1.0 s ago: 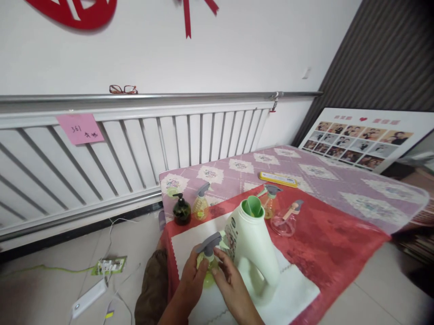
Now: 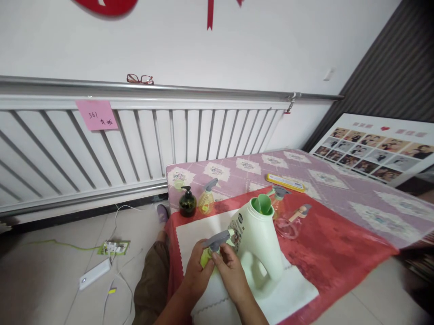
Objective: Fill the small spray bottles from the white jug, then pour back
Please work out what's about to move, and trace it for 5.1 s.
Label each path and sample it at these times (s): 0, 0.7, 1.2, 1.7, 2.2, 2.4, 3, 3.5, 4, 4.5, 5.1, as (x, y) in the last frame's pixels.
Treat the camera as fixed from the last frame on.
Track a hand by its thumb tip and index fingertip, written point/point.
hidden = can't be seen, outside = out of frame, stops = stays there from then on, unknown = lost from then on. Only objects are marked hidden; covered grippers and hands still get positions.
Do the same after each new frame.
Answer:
yellow-green spray bottle with grey trigger head: (212, 253) (210, 251) (211, 254) (209, 254) (213, 254) (214, 257) (215, 261) (215, 263) (213, 259) stops
left hand: (213, 256)/(213, 243) (212, 252)/(209, 240) (213, 256)/(210, 241) (213, 256)/(207, 243) (215, 253)/(210, 242) (214, 253)/(211, 242) (216, 253)/(218, 236) (216, 253)/(219, 240) (215, 259)/(212, 239) (211, 256)/(215, 243) (212, 247)/(214, 236)
right hand: (212, 251)/(211, 244) (211, 251)/(212, 244) (211, 254)/(211, 245) (213, 259)/(211, 247) (214, 259)/(211, 244) (216, 257)/(211, 243) (218, 258)/(213, 241) (216, 259)/(209, 240) stops

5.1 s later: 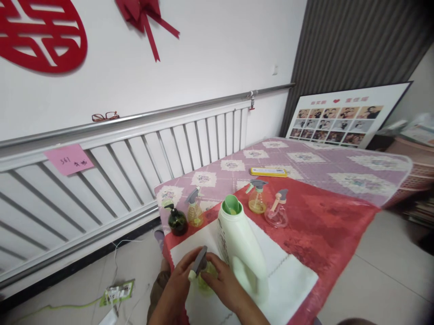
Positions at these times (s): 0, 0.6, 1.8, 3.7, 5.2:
yellow-green spray bottle with grey trigger head: (203, 273) (205, 272) (206, 271) (207, 271) (182, 239)
left hand: (198, 261)/(201, 248) (207, 271)/(200, 248) (201, 269)/(205, 250) (210, 290)/(201, 255) (186, 263)/(177, 253)
right hand: (204, 274)/(198, 258) (200, 271)/(203, 264) (205, 268)/(206, 260) (212, 287)/(215, 254) (215, 296)/(208, 270)

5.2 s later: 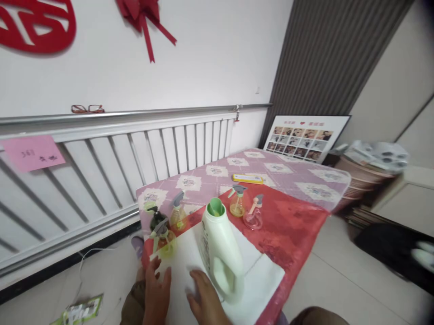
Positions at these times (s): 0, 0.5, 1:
left hand: (167, 266)/(158, 256) (179, 282)/(179, 272) (180, 283)/(180, 274)
right hand: (195, 297)/(189, 272) (262, 264)/(256, 265) unknown

